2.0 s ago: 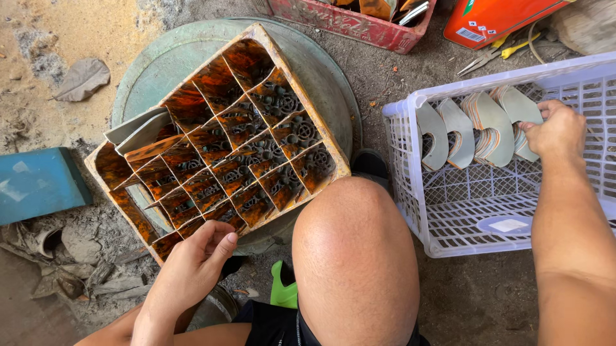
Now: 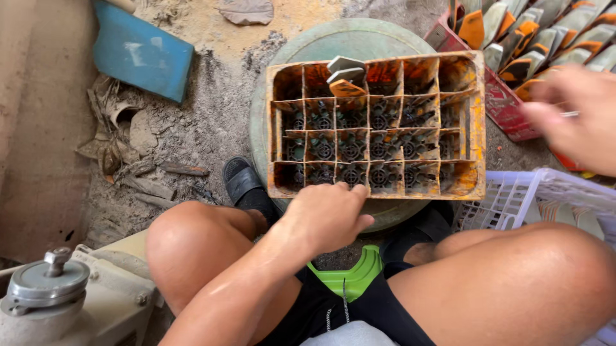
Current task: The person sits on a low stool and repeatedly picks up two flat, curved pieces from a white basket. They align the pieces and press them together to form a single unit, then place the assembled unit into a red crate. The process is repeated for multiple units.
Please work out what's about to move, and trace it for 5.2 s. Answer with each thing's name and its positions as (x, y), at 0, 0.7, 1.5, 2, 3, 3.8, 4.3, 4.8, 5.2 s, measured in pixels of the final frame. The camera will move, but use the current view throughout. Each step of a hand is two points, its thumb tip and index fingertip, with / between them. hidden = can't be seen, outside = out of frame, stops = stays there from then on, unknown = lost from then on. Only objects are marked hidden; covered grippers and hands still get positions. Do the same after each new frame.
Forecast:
rusty orange divided crate: (375, 127) (363, 136) (372, 128) (369, 134) stops
gray curved flat piece: (346, 74) (350, 80) (328, 75) (309, 84) (279, 85) (340, 106) (343, 107) (344, 114) (336, 117)
orange and black curved flat piece: (346, 88) (349, 95) (331, 81) (316, 83) (399, 62) (347, 105) (349, 106) (350, 114) (339, 117)
left hand: (370, 219)/(354, 200) (355, 208)/(337, 188) (361, 206)/(344, 186) (310, 173)/(296, 174) (288, 102)/(278, 86) (334, 121)/(326, 102) (340, 122)/(334, 103) (339, 126)/(340, 108) (333, 125)/(336, 106)

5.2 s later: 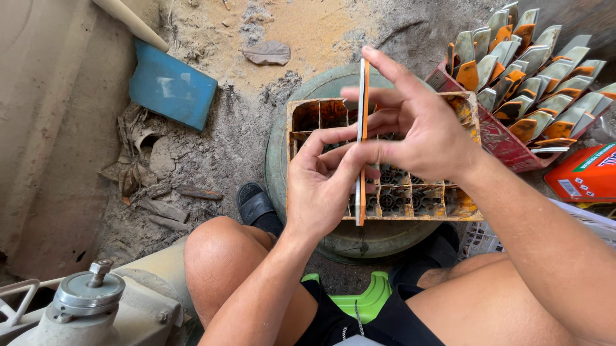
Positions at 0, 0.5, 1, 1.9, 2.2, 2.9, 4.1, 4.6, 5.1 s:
gray curved flat piece: (360, 141) (378, 146) (380, 140) (404, 151) (403, 152) (331, 117) (355, 135) (367, 134) (365, 134)
orange and black curved flat piece: (365, 141) (383, 146) (386, 140) (411, 151) (410, 152) (337, 117) (360, 135) (374, 134) (372, 134)
gray curved flat piece: (354, 101) (354, 101) (354, 101) (354, 101) (354, 101) (354, 101) (395, 125) (379, 134) (376, 133)
left hand: (360, 147)/(361, 132) (382, 173)/(395, 170) (385, 170)/(391, 160) (385, 154)/(398, 191) (374, 147)/(403, 188) (312, 119)/(347, 145) (358, 145)/(363, 131) (370, 147)/(373, 132) (367, 146)/(372, 132)
right hand: (362, 157)/(371, 51) (373, 140)/(389, 59) (381, 114)/(375, 72) (441, 39)/(417, 106) (431, 44)/(413, 115) (381, 58)/(387, 72) (394, 107)/(380, 71) (379, 115)/(370, 79) (374, 116)/(367, 82)

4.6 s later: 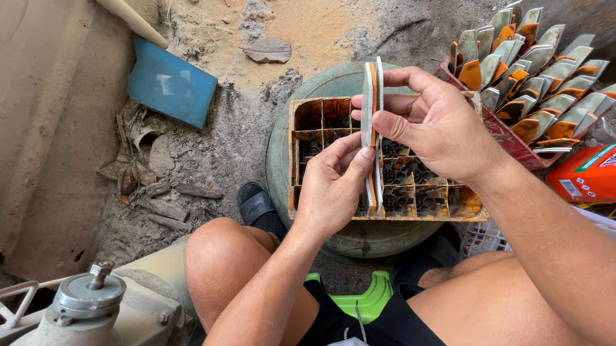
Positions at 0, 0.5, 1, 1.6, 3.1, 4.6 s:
gray curved flat piece: (368, 137) (366, 137) (365, 138) (386, 156) (400, 125) (369, 148)
orange and black curved flat piece: (374, 137) (373, 137) (370, 138) (391, 156) (410, 131) hidden
gray curved flat piece: (380, 137) (378, 137) (376, 138) (395, 156) (411, 131) hidden
left hand: (371, 150)/(373, 135) (368, 149)/(373, 134) (370, 149)/(376, 135) (392, 164)/(399, 155) (373, 126)/(398, 165) (360, 136)/(370, 161)
right hand: (380, 119)/(371, 82) (375, 119)/(368, 85) (371, 123)/(365, 90) (433, 56)/(393, 96) (456, 6)/(406, 82) (386, 42)/(403, 86)

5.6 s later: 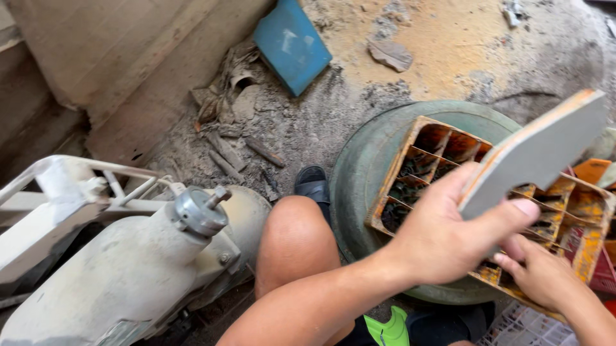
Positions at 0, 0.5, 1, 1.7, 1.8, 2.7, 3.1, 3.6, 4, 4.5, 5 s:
rusty orange divided crate: (491, 216) (468, 159) (254, 101) (284, 82) stops
gray curved flat piece: (532, 152) (492, 164) (494, 129) (601, 244) (607, 252) hidden hidden hidden hidden hidden hidden
orange and black curved flat piece: (525, 139) (492, 162) (492, 125) (607, 254) (615, 260) hidden hidden hidden hidden hidden hidden
gray curved flat piece: (539, 157) (497, 175) (499, 137) (606, 255) (612, 262) outside outside outside outside outside outside
left hand: (529, 211)/(516, 202) (509, 211)/(490, 213) (505, 188)/(482, 191) (577, 221)/(578, 268) (596, 235)/(593, 276) (500, 247)/(485, 242) (367, 289)/(368, 288) (340, 325)/(335, 326) (336, 314)/(332, 314) (338, 313)/(333, 310) (352, 308)/(347, 306)
right hand: (494, 256)/(500, 234) (481, 203)/(491, 189) (325, 110)/(327, 87) (584, 262)/(588, 202) (598, 266)/(607, 213) outside outside outside outside outside outside

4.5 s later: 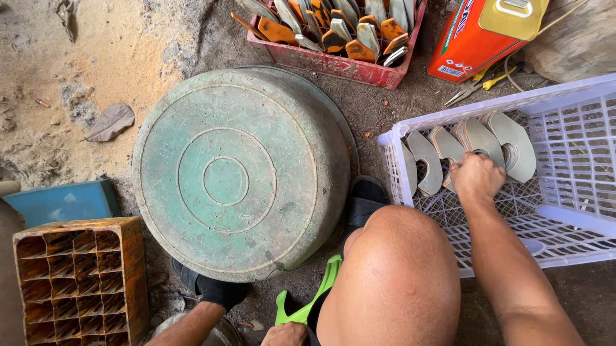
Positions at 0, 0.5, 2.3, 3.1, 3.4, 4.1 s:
red crate full of curved pieces: hidden hidden outside outside outside (230, 152)
gray curved flat piece: (448, 149) (445, 164) hidden hidden hidden hidden
left hand: (304, 330)/(302, 330) (301, 320)/(300, 319) (258, 138)/(250, 134) outside outside (200, 248)/(176, 227)
right hand: (452, 166)/(463, 163) (454, 162)/(466, 161) outside outside outside (264, 197)/(263, 192)

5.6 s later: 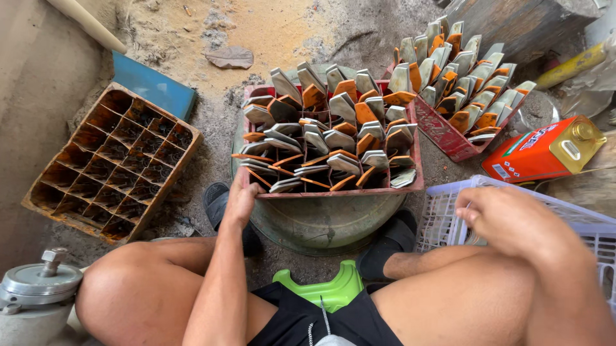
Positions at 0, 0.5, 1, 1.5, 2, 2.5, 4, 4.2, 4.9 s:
orange and black curved flat piece: (258, 178) (258, 178) (258, 178) (258, 178) (258, 178) hidden (294, 165) (328, 143) (393, 103)
gray curved flat piece: hidden hidden hidden hidden hidden hidden (294, 151) (326, 123) (325, 137)
left hand: (258, 190)/(256, 163) (232, 207)/(223, 211) (241, 171)/(229, 163) (219, 179)/(206, 177) (222, 182)/(210, 184) (242, 184)/(237, 189) (244, 137)/(247, 154) (251, 132)/(252, 136) (317, 176)/(324, 163)
right hand: (459, 210)/(465, 211) (425, 140)/(439, 137) (304, 199)/(305, 184) (311, 190)/(311, 181) (294, 201)/(284, 193) (245, 177)/(247, 170) (269, 165)/(267, 136) (307, 126)/(302, 99) (384, 77)/(374, 62)

